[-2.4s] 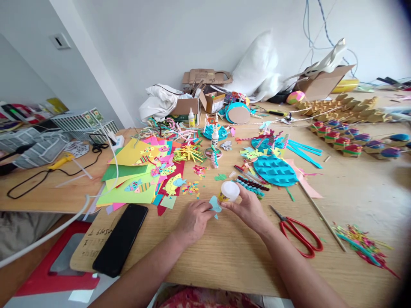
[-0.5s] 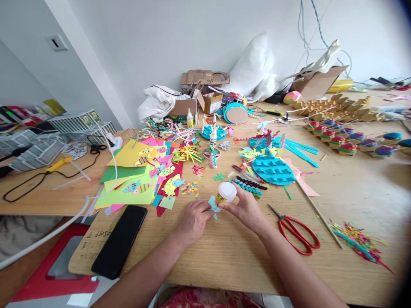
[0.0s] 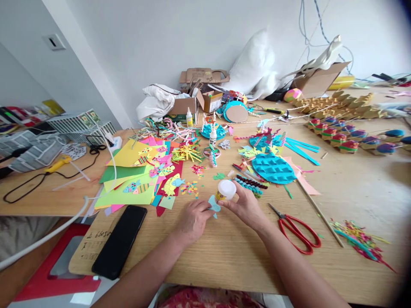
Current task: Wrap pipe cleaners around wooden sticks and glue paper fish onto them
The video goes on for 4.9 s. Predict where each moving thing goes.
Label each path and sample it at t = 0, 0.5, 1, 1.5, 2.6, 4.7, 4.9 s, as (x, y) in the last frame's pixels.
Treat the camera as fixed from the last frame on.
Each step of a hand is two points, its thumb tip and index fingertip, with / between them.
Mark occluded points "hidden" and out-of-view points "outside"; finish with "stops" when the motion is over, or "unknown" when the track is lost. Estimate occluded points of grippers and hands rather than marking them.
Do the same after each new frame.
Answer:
clear plastic glue bottle: (225, 191) (223, 190) (224, 192) (227, 190) (224, 191) (230, 147) (230, 150)
left hand: (211, 216)/(218, 213) (211, 216)/(217, 213) (211, 216)/(218, 213) (211, 216)/(218, 213) (211, 216)/(218, 213) (231, 155)/(227, 147) (231, 156)/(227, 148)
right hand: (217, 201)/(222, 192) (217, 200)/(222, 192) (217, 202)/(221, 192) (218, 201)/(222, 192) (217, 201)/(221, 193) (273, 196)/(267, 197) (264, 184)/(256, 183)

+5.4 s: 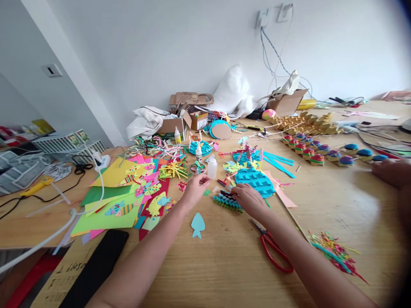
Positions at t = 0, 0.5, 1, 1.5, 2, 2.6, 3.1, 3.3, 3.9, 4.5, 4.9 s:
stick wrapped in dark brown pipe cleaner: (229, 195) (222, 204) (209, 212) (205, 212) (199, 204) (204, 215) (206, 221) (208, 224) (205, 222) (216, 219) (214, 212)
left hand: (208, 183)/(209, 180) (213, 207)/(217, 201) (205, 209)/(208, 209) (195, 206)/(195, 206) (182, 201)/(181, 198) (191, 208)/(190, 207) (200, 216)/(204, 218) (206, 223)/(204, 224) (201, 218)/(203, 220) (200, 219)/(199, 219) (210, 236)/(217, 239)
right hand: (234, 194)/(232, 196) (228, 207)/(227, 210) (211, 215)/(210, 219) (214, 222)/(212, 214) (219, 218)/(218, 208) (227, 215)/(225, 209) (209, 224)/(207, 225) (208, 227)/(206, 228) (209, 225)/(208, 229) (216, 220)/(216, 211) (215, 215)/(214, 217)

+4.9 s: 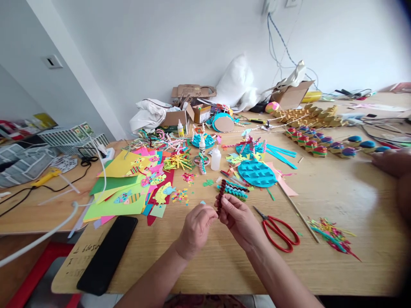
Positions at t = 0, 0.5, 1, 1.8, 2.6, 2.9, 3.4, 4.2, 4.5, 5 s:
stick wrapped in dark brown pipe cleaner: (220, 198) (213, 203) (210, 206) (208, 212) stops
left hand: (217, 219)/(223, 221) (209, 203)/(211, 200) (210, 206)/(209, 206) (198, 218)/(205, 215) (198, 219)/(209, 212) (199, 219)/(210, 212) (200, 220)/(209, 214) stops
right hand: (222, 200)/(220, 203) (221, 209)/(217, 210) (212, 208)/(211, 207) (212, 212)/(208, 213) stops

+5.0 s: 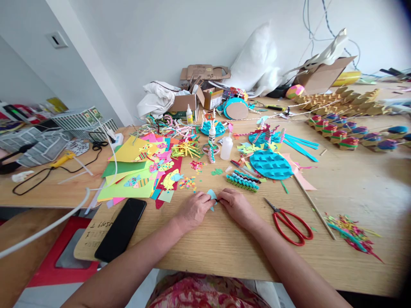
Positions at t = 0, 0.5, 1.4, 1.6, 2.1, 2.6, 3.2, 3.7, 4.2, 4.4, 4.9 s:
left hand: (211, 207)/(217, 203) (206, 202)/(218, 199) (212, 203)/(219, 201) (209, 203)/(218, 201) (210, 203)/(219, 202) (211, 202)/(217, 204) (211, 203)/(220, 202) (211, 204)/(217, 204) (207, 203)/(218, 200) (200, 195)/(212, 191) (199, 198)/(200, 187)
right hand: (221, 199)/(216, 202) (220, 200)/(214, 200) (219, 198)/(215, 202) (220, 199)/(215, 202) (220, 199)/(215, 202) (220, 199)/(216, 203) (220, 200)/(216, 202) (220, 198)/(218, 202) (219, 198)/(217, 202) (218, 199)/(216, 201) (218, 192)/(211, 192)

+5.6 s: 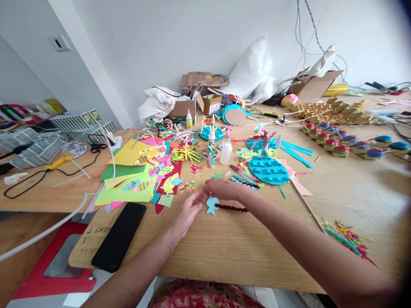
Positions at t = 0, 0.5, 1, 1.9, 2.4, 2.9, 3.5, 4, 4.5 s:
light blue paper fish: (212, 204) (212, 204) (214, 205) (209, 196) (206, 196) (208, 196) (250, 153) (239, 140) (224, 130)
stick wrapped in dark brown pipe cleaner: (231, 208) (231, 208) (233, 208) (239, 202) (236, 204) (237, 203) (277, 158) (247, 134) (230, 128)
left hand: (202, 204)/(205, 192) (202, 202)/(206, 192) (205, 203)/(208, 194) (216, 204)/(211, 191) (211, 202)/(209, 190) (213, 204)/(212, 191) (212, 208)/(213, 199) (219, 222)/(227, 220) (220, 223)/(226, 224)
right hand: (213, 195)/(209, 198) (215, 196)/(212, 199) (234, 213)/(231, 208) (227, 204)/(228, 206) (223, 204)/(222, 205) (226, 205)/(225, 207) (267, 168)/(266, 169) (250, 144)/(252, 147) (237, 138)/(238, 140)

